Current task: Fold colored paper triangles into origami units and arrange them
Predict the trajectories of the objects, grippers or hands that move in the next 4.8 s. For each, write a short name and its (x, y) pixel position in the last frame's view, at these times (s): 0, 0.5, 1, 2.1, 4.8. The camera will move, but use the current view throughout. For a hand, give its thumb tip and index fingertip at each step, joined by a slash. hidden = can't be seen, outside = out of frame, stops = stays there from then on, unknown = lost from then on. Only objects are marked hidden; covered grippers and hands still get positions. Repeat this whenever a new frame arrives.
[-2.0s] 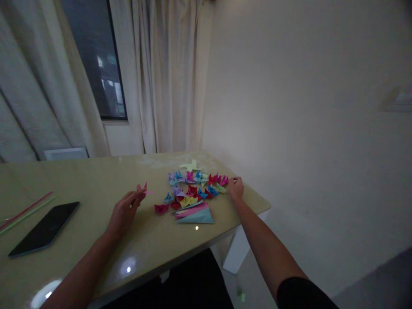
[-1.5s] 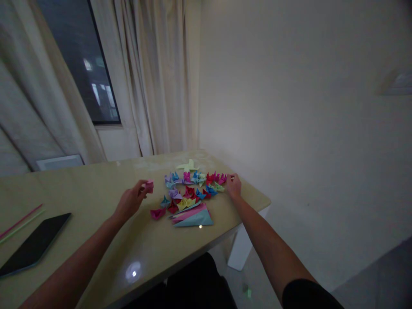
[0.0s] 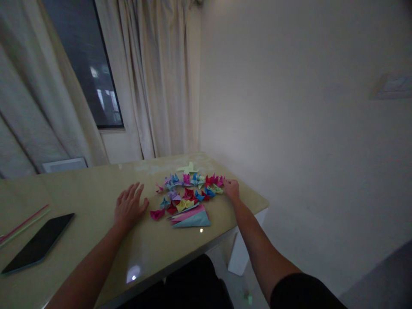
left hand: (146, 199)/(144, 190) (149, 198)/(133, 186) (146, 192)/(141, 181) (289, 240)/(272, 248) unknown
right hand: (223, 178)/(226, 188) (222, 175)/(232, 172) (219, 176)/(231, 173) (225, 176)/(228, 177) (235, 174)/(232, 180)

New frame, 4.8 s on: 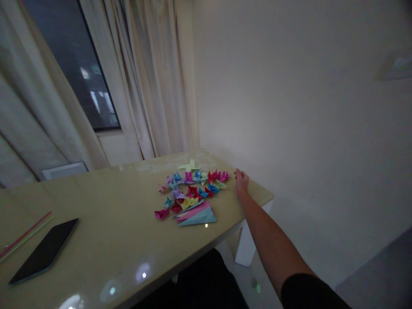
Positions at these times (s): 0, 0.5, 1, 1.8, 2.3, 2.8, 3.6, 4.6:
stack of folded paper triangles: (197, 214) (197, 214) (197, 214) (202, 217) (194, 179) (180, 155) (185, 163) hidden
pile of colorful origami pieces: (192, 189) (192, 189) (191, 187) (184, 171) stops
right hand: (238, 168)/(235, 174) (217, 181)/(219, 179) (199, 194)/(197, 185) (200, 230)/(198, 210) (193, 178)/(189, 174) (185, 146)/(182, 141) (196, 141)/(194, 138) (198, 182)/(191, 175)

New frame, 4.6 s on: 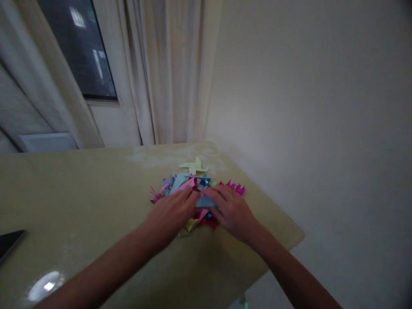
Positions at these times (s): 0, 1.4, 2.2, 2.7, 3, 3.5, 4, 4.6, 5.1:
pile of colorful origami pieces: (196, 196) (192, 196) (191, 210) (188, 197) (173, 204) (177, 205) (170, 200) (171, 216) (166, 196)
left hand: (192, 207)/(196, 202) (195, 187)/(192, 164) (183, 219)/(172, 193) (187, 196)/(189, 176) (151, 197)/(150, 187) (186, 195)/(180, 175) (167, 171)/(158, 151) (176, 246)/(164, 208) (169, 182)/(162, 163)
right hand: (209, 208)/(199, 195) (189, 166)/(191, 165) (214, 194)/(215, 184) (185, 174)/(185, 174) (195, 180)/(198, 172) (175, 181)/(179, 172) (191, 166)/(192, 162) (179, 193)/(180, 182) (172, 168)/(171, 164)

